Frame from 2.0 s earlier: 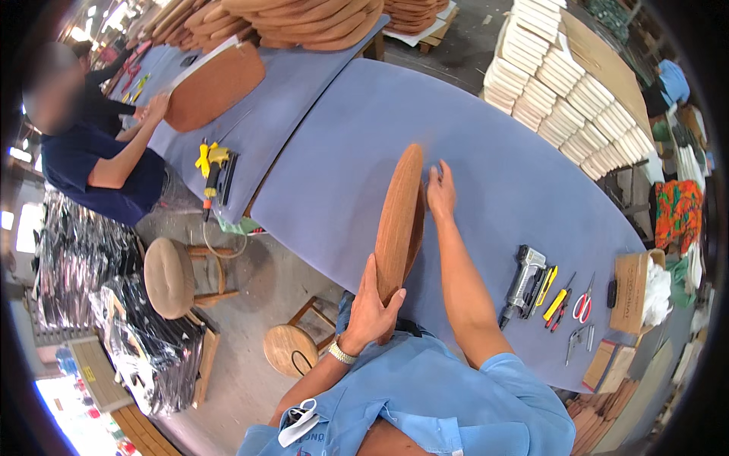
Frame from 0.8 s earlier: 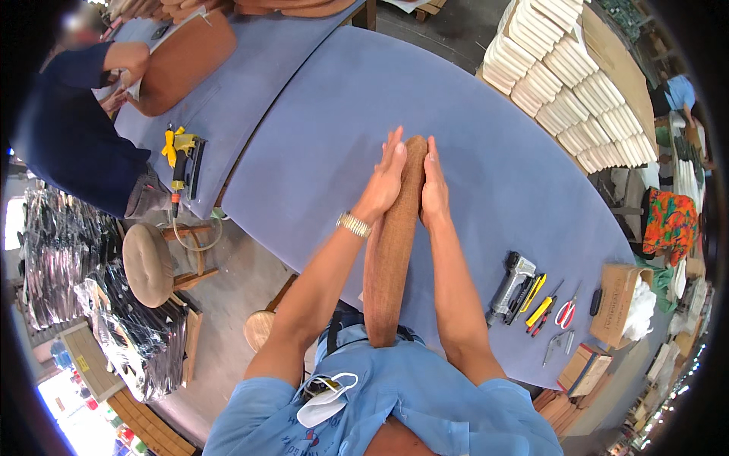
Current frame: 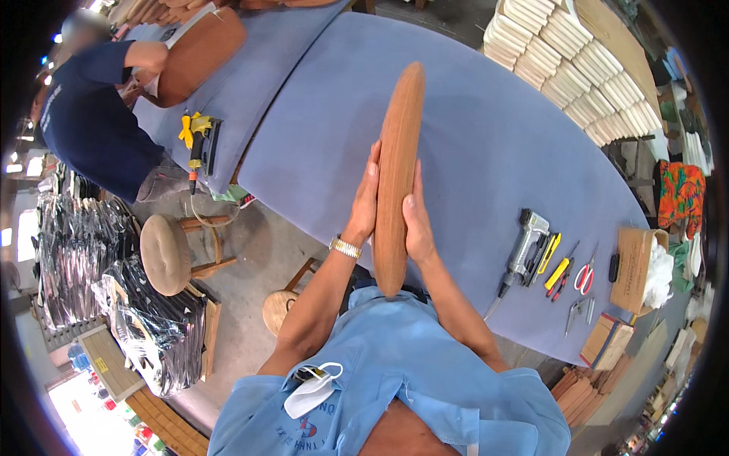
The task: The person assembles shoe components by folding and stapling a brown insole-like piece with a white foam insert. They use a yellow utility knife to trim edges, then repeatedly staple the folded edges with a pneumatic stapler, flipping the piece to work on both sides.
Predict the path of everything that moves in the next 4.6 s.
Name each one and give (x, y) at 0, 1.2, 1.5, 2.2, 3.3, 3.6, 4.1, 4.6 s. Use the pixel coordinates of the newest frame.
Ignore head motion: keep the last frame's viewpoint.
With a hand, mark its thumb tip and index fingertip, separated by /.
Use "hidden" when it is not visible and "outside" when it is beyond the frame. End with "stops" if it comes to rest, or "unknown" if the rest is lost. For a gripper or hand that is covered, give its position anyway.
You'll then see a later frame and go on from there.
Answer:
brown fabric-covered padded panel: (398, 177) (412, 141) (409, 131) (368, 183) (335, 180) (334, 183) (364, 237) (402, 260)
left hand: (370, 160)/(380, 144) (397, 187)/(392, 169) (404, 185)/(393, 163) (284, 163)/(314, 159) (272, 240)/(281, 235) (285, 238)/(284, 233) (308, 300)/(317, 295) (459, 205)/(461, 190)
right hand: (407, 194)/(416, 164) (437, 188)/(428, 170) (401, 180)/(435, 152) (346, 255)/(342, 212) (396, 152)/(400, 162) (402, 121)/(411, 110) (434, 152)/(421, 151) (477, 192)/(464, 185)

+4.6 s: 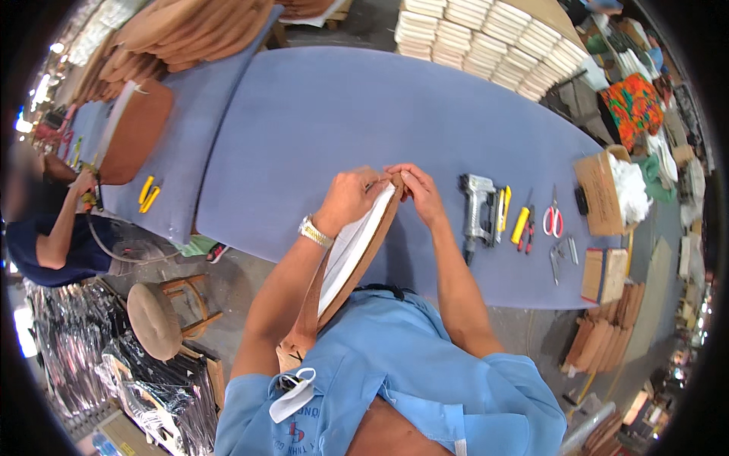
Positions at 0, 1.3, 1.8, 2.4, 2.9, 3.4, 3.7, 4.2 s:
brown fabric-covered padded panel: (351, 256) (381, 257) (385, 254) (316, 243) (315, 260) (329, 247) (331, 238) (332, 221)
left hand: (386, 188)/(385, 175) (406, 194)/(404, 183) (408, 193)/(406, 181) (254, 300)/(246, 288) (275, 274)/(246, 249) (244, 240)/(248, 231) (232, 233)/(244, 223) (245, 222)/(254, 211)
right hand: (402, 172)/(388, 170) (417, 190)/(416, 183) (418, 189)/(414, 185) (376, 169)/(383, 160) (349, 244)/(320, 212) (255, 244)/(265, 230) (255, 236)/(266, 225) (276, 236)/(270, 229)

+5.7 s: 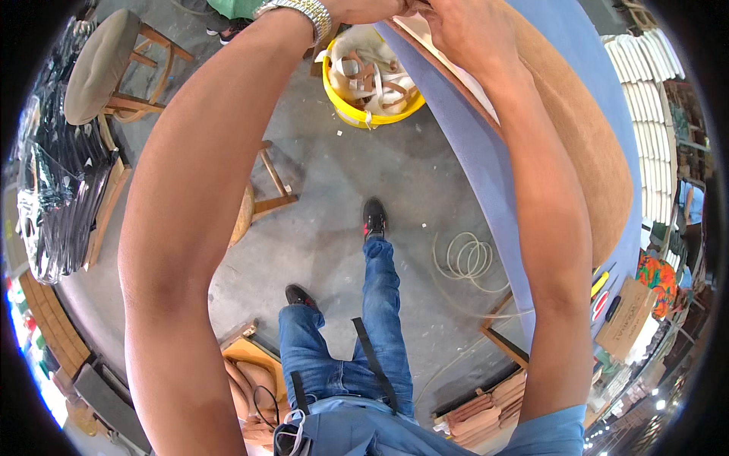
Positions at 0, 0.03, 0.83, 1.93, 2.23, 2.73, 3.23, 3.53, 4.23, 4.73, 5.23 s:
brown fabric-covered padded panel: (544, 120) (546, 120) (605, 77) (553, 32) (551, 33) (575, 27) (602, 42) (581, 35) (595, 53) (579, 50) (602, 59)
yellow utility knife: (599, 283) (599, 283) (599, 283) (599, 283) (581, 258) (701, 198) (681, 106) (673, 101) hidden hidden hidden
left hand: (410, 5)/(409, 0) (412, 5)/(411, 0) outside (467, 22)/(443, 13) outside/(431, 9) (498, 15)/(451, 30) (559, 70)/(523, 65) (541, 31)/(513, 46) (523, 32)/(491, 47) (505, 32)/(474, 37) (525, 67)/(499, 67)
right hand: (434, 15)/(426, 7) (431, 13)/(424, 5) outside (576, 249)/(570, 249) (562, 261)/(559, 267) (636, 202)/(623, 190) (630, 129)/(608, 116) (617, 126)/(597, 104) (606, 95)/(590, 82) (618, 92)/(604, 90) (604, 97)/(581, 98)

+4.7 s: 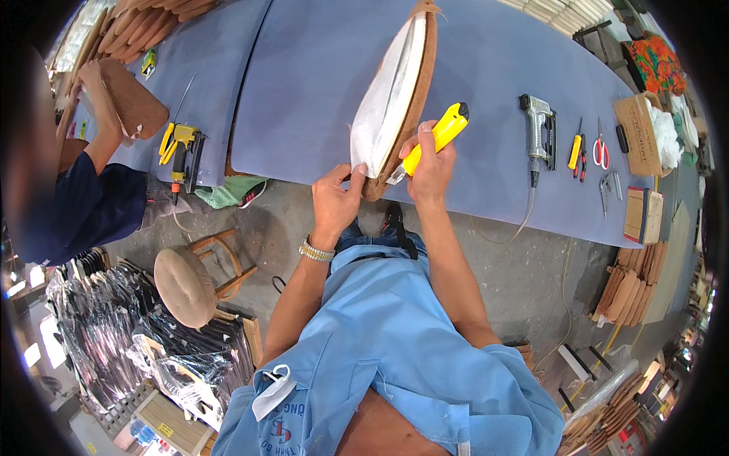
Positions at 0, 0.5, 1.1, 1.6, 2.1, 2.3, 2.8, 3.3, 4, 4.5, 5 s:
yellow utility knife: (433, 141) (423, 146) (431, 141) (439, 142) (438, 140) (436, 144) (429, 145) (415, 142) stops
left hand: (362, 168)/(358, 173) (383, 169)/(379, 169) (381, 159)/(376, 157) (384, 159)/(378, 157) (388, 164)/(383, 167) (384, 164)/(377, 169) (364, 169)/(361, 170) (357, 170)/(357, 172) (355, 169)/(353, 188) (361, 169)/(352, 175) (360, 169)/(352, 178)
right hand: (423, 124)/(419, 126) (427, 117)/(422, 125) (438, 110)/(434, 125) (449, 110)/(443, 124) (445, 109)/(440, 122) (444, 112)/(438, 121) (416, 127)/(416, 129) (396, 131)/(394, 136) stops

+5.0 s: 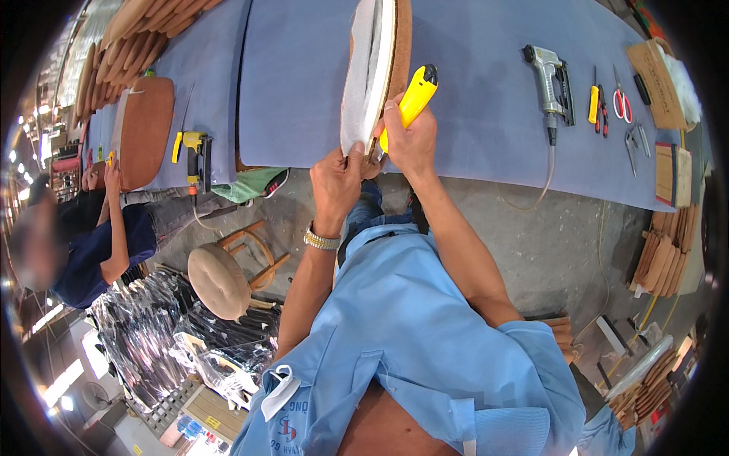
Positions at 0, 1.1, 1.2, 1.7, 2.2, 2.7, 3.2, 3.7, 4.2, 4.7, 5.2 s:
brown fabric-covered padded panel: (376, 68) (379, 71) (380, 72) (382, 70) (386, 68) (382, 65) (355, 54) (354, 36) (354, 48) (384, 84) (380, 88)
yellow utility knife: (409, 107) (416, 112) (417, 112) (418, 110) (420, 104) (420, 106) (477, 90) (512, 60) stops
left hand: (359, 145)/(355, 156) (366, 147)/(363, 158) (368, 146)/(365, 158) (366, 145)/(363, 158) (370, 142)/(366, 158) (375, 151)/(363, 153) (340, 131)/(328, 114) (300, 85)/(296, 61) (309, 103)/(303, 84) (338, 152)/(322, 131) (318, 142)/(309, 136)
right hand: (388, 104)/(386, 107) (396, 105)/(396, 108) (398, 105)/(398, 109) (401, 102)/(400, 106) (404, 96)/(404, 101) (402, 98)/(403, 103) (472, 89)/(483, 85) (459, 31)/(466, 3) (333, 90)/(322, 76) (358, 139)/(339, 129) (335, 131)/(322, 127)

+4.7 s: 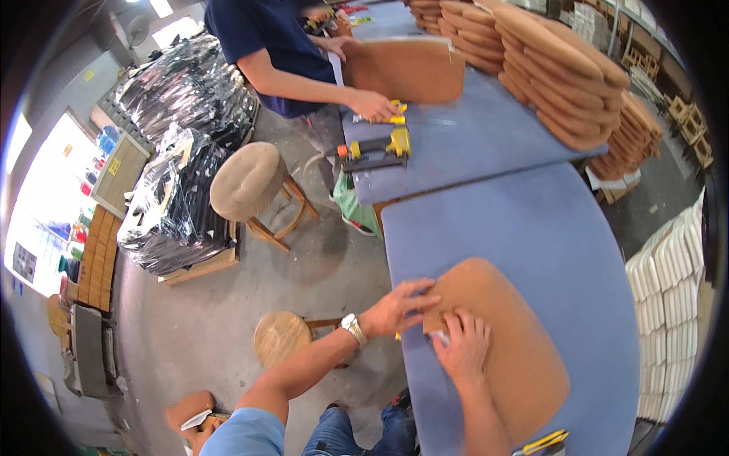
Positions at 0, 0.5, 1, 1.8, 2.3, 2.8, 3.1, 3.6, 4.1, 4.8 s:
brown fabric-covered padded panel: (501, 348) (497, 349) (497, 368) (498, 342) (557, 350) (540, 323) (536, 317) (538, 330) (532, 335) (524, 332)
left hand: (419, 319)/(438, 299) (426, 297)/(431, 289) (431, 290)/(429, 279) (422, 302)/(442, 277) (484, 328)/(501, 289) (467, 321)/(485, 291) (468, 319)/(478, 295) (455, 341)/(463, 320) (455, 352)/(473, 317) (456, 346)/(474, 322)
right hand: (438, 337)/(445, 317) (442, 314)/(444, 301) (433, 297)/(441, 292) (445, 309)/(445, 302) (511, 319)/(511, 303) (495, 310)/(494, 299) (489, 317)/(488, 305) (472, 343)/(475, 338) (469, 352)/(475, 349) (481, 342)/(487, 339)

